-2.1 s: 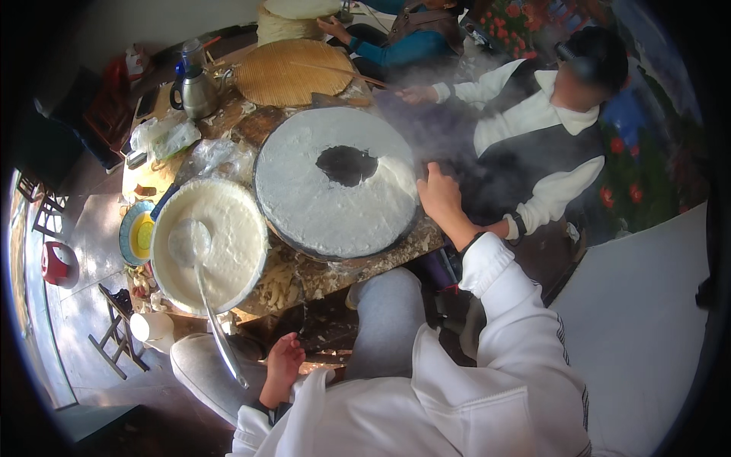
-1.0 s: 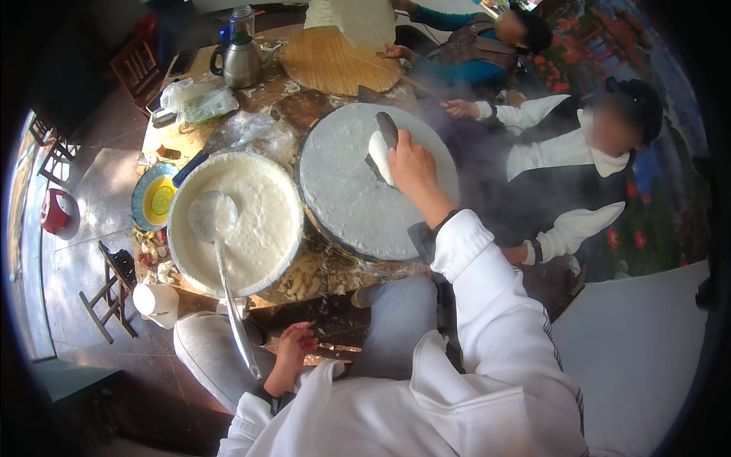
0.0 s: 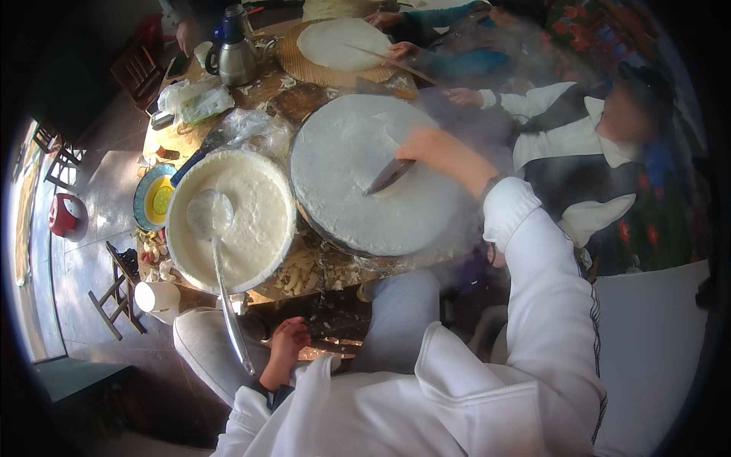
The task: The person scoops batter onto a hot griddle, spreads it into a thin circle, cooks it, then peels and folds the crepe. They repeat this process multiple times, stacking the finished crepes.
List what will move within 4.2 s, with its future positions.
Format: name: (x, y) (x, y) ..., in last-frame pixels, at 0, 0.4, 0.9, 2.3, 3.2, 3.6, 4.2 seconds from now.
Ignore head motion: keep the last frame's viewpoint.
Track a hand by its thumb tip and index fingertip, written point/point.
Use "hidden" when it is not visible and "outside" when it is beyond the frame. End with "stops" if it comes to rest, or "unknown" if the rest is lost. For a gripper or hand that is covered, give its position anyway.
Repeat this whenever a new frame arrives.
dark half-moon batter scraper: (389, 175) (439, 166) (405, 100) (383, 176) (452, 174) (433, 216) (429, 214)
left hand: (296, 322)/(299, 319) (299, 322)/(303, 318) (301, 322)/(304, 319) (300, 328)/(304, 324) (291, 327)/(296, 324) (286, 332)/(290, 329) (280, 330)/(285, 327)
right hand: (418, 153)/(403, 154) (444, 188)/(449, 178) (409, 116)/(414, 110) (377, 200)/(385, 192) (467, 196)/(472, 182) (455, 226)/(446, 214) (445, 217)/(450, 214)

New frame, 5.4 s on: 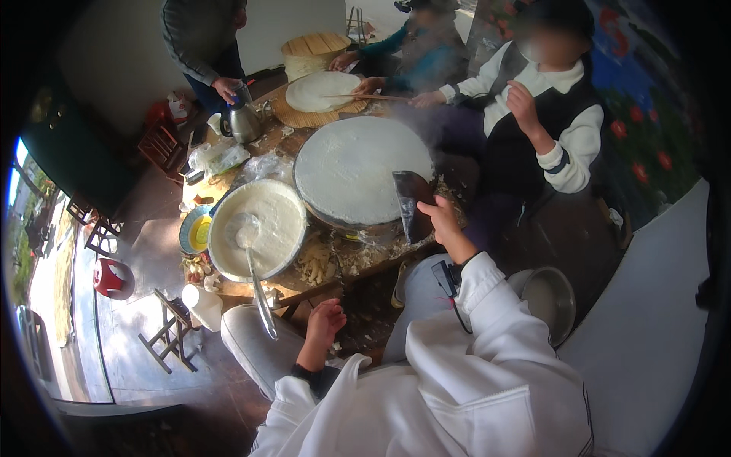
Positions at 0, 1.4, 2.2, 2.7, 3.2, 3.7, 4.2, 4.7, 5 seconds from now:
dark half-moon batter scraper: (413, 203) (416, 255) (387, 260) (364, 290) (368, 299) (373, 289) (369, 292) (359, 294) (360, 295)
left hand: (329, 303)/(334, 300) (334, 314)/(338, 313) (338, 311)/(340, 311) (330, 313)/(334, 311) (341, 313)/(344, 314) (347, 309)/(351, 314) (343, 314)/(347, 316) (338, 317)/(341, 318) (337, 317)/(340, 318)
right hand: (419, 204)/(419, 199) (425, 267)/(399, 233) (393, 271)/(385, 241) (377, 298)/(377, 284) (377, 303)/(378, 282) (378, 295)/(375, 278) (375, 295)/(372, 279) (369, 299)/(366, 283) (368, 299)/(365, 283)

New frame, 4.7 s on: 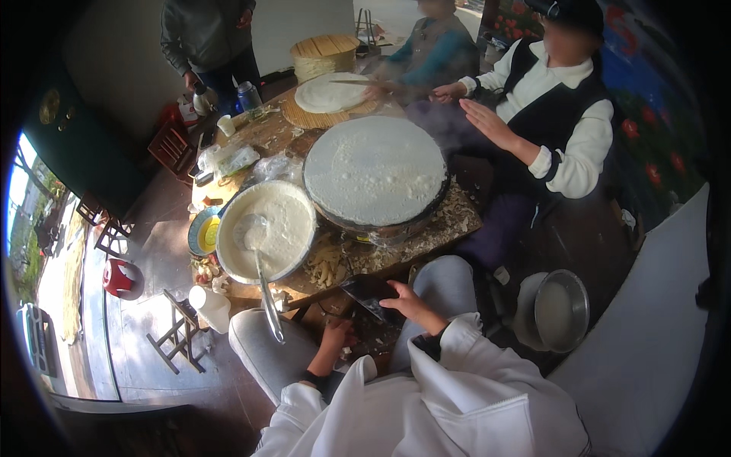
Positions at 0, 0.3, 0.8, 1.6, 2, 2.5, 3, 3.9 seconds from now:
dark half-moon batter scraper: (370, 297) (371, 298) (368, 298) (367, 298) (377, 276) (408, 179) (422, 139) (417, 174)
left hand: (348, 320)/(351, 322) (347, 321)/(350, 322) (346, 322)/(348, 323) (349, 324)/(352, 326) (371, 301)/(368, 289) (389, 186)/(387, 182) (423, 173)/(421, 158) (398, 173)/(404, 172)
right hand: (380, 302)/(377, 286) (379, 303)/(376, 286) (378, 303)/(376, 286) (376, 305)/(374, 289) (394, 283)/(392, 271) (427, 185)/(421, 173) (416, 142)/(412, 142) (434, 174)/(430, 174)

